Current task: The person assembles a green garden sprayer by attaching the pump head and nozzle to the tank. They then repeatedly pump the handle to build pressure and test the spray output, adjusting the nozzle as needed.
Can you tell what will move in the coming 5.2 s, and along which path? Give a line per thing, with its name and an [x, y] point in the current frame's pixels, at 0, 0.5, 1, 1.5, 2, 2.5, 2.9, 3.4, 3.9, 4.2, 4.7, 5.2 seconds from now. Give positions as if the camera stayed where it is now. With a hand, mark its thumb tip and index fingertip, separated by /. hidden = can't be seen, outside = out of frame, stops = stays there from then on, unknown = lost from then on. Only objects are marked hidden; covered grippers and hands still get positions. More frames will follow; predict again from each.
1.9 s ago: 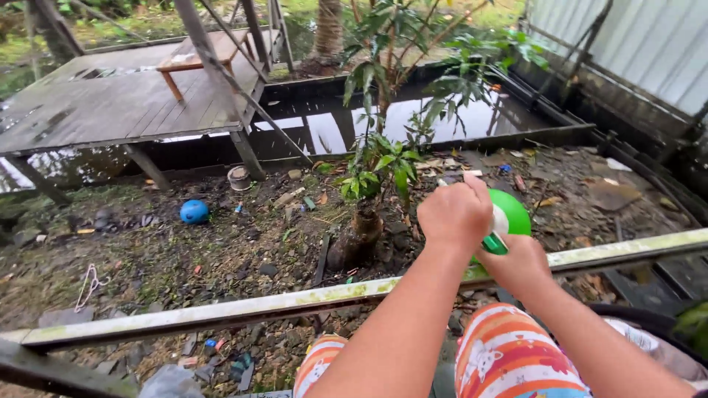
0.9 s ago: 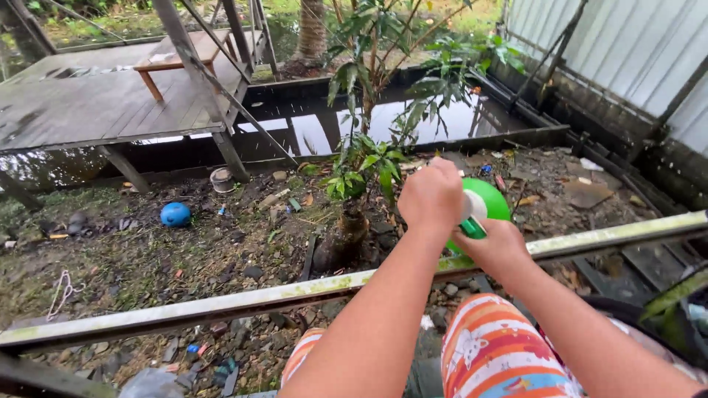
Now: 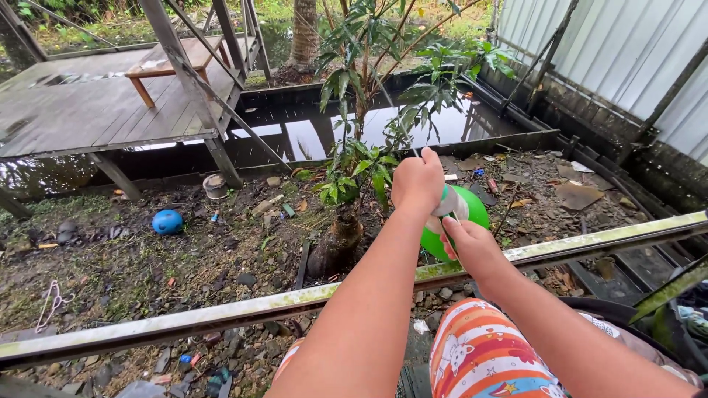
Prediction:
green garden pump sprayer: [457, 217] [460, 216] [454, 217] [480, 195] [520, 198] [533, 206] [501, 211] [505, 207] [503, 216] [510, 216] [511, 219] [494, 217]
left hand: [428, 152]/[441, 182] [438, 152]/[447, 184] [426, 159]/[437, 189] [432, 134]/[441, 155] [471, 149]/[477, 171] [482, 168]/[485, 198] [452, 173]/[465, 207] [426, 166]/[437, 189] [420, 174]/[435, 203] [436, 173]/[443, 204] [428, 181]/[437, 212] [439, 187]/[447, 222]
right hand: [448, 218]/[440, 241] [454, 221]/[444, 244] [430, 239]/[438, 249] [466, 201]/[496, 207] [483, 212]/[514, 234] [484, 254]/[500, 278] [477, 238]/[500, 257] [456, 222]/[495, 248] [447, 238]/[487, 259] [453, 235]/[494, 262] [454, 263]/[478, 273] [470, 270]/[488, 273]

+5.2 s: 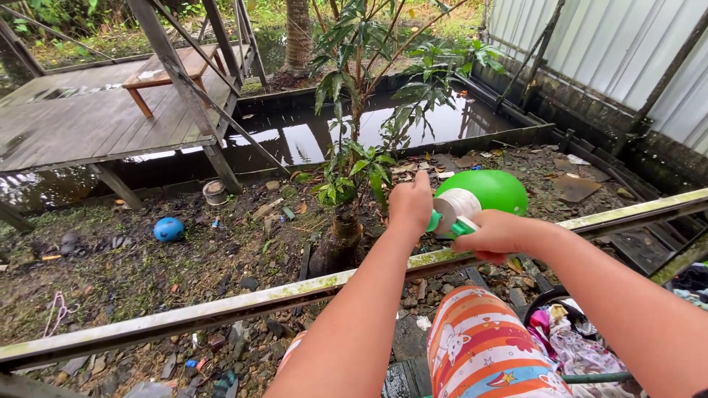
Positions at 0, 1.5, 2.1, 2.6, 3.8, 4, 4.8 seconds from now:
green garden pump sprayer: [476, 200] [462, 210] [464, 215] [468, 212] [479, 207] [474, 208] [482, 210]
left hand: [423, 174]/[431, 207] [382, 190]/[393, 220] [273, 158]/[291, 199] [297, 171]/[303, 195] [411, 181]/[415, 216] [367, 161]/[375, 202] [341, 149]/[338, 191]
right hand: [456, 252]/[473, 255] [416, 252]/[445, 262] [419, 244]/[450, 265] [422, 243]/[456, 263] [431, 241]/[464, 267] [429, 237]/[465, 263] [440, 240]/[473, 262]

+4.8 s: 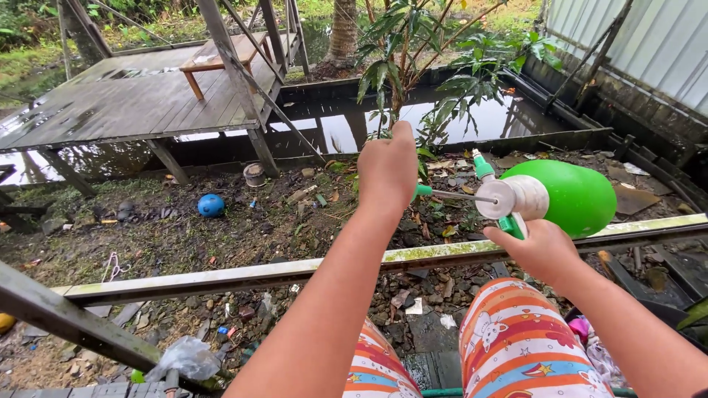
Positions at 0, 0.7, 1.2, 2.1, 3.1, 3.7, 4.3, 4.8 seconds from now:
green garden pump sprayer: [542, 198] [546, 199] [527, 195] [525, 197] [531, 199] [537, 193] stops
left hand: [403, 125]/[398, 165] [468, 153]/[482, 184] [462, 166]/[462, 205] [426, 151]/[429, 187] [340, 140]/[352, 163] [350, 127]/[364, 149] [351, 140]/[364, 158] [349, 141]/[362, 160]
right hand: [488, 229]/[522, 254] [488, 234]/[519, 258] [483, 236]/[515, 257] [472, 229]/[511, 252] [471, 214]/[490, 237] [477, 203]/[493, 223] stops

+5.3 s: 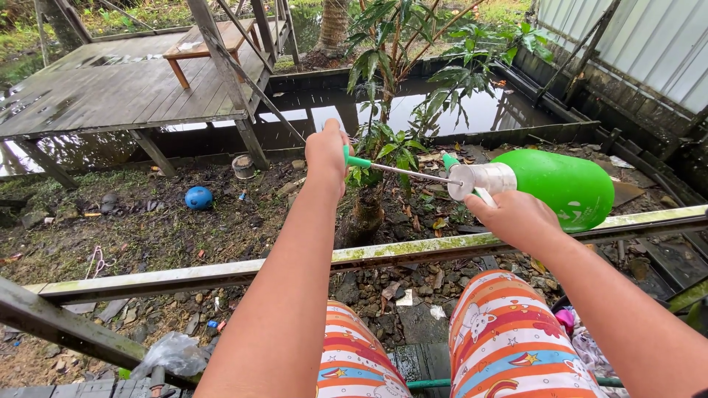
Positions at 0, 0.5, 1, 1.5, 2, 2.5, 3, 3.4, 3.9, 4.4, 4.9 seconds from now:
left hand: [337, 127]/[350, 147] [337, 126]/[351, 146] [336, 132]/[350, 152] [331, 139]/[347, 162] [331, 144]/[346, 166] [331, 148]/[346, 170] [331, 147]/[346, 170] [332, 145]/[347, 169] [334, 136]/[348, 160] stops

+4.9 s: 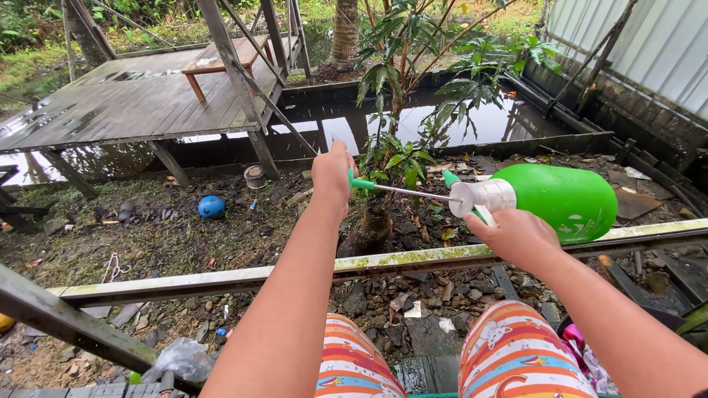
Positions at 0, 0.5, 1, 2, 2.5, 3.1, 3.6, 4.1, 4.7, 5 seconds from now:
green garden pump sprayer: [530, 200] [529, 202] [527, 203] [518, 205] [534, 205] [534, 202] [537, 210] [538, 208] [528, 215] [523, 206]
left hand: [342, 147]/[353, 170] [341, 148]/[352, 172] [338, 157]/[349, 181] [338, 182]/[348, 203] [340, 162]/[352, 185] [339, 157]/[353, 179] [351, 185]/[362, 208] [441, 175]/[460, 210] [434, 212]/[453, 239] [383, 176]/[400, 217]
right hand: [467, 214]/[490, 243] [466, 216]/[490, 243] [464, 221]/[492, 250] [464, 228]/[493, 251] [474, 215]/[500, 240] [469, 214]/[496, 233] [471, 247]/[511, 262] [482, 251]/[515, 265] [477, 268]/[506, 284] [486, 245]/[509, 266]

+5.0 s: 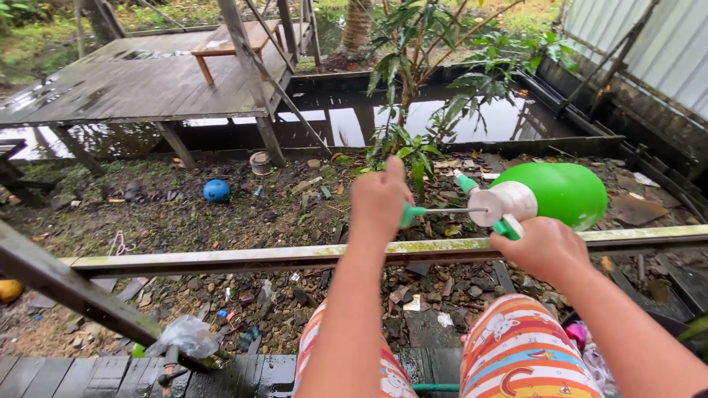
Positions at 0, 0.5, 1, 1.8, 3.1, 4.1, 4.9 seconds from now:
green garden pump sprayer: [534, 197] [525, 199] [497, 206] [510, 203] [514, 203] stops
left hand: [395, 160]/[410, 202] [329, 153]/[345, 195] [302, 163]/[314, 198] [414, 171]/[433, 198] [347, 152]/[361, 176] [370, 138]/[387, 183] [379, 123]/[383, 131]
right hand: [493, 235]/[514, 257] [476, 237]/[504, 244] [436, 242]/[474, 258] [450, 231]/[483, 251] [451, 232]/[488, 254] [468, 238]/[504, 260] [473, 230]/[506, 251]

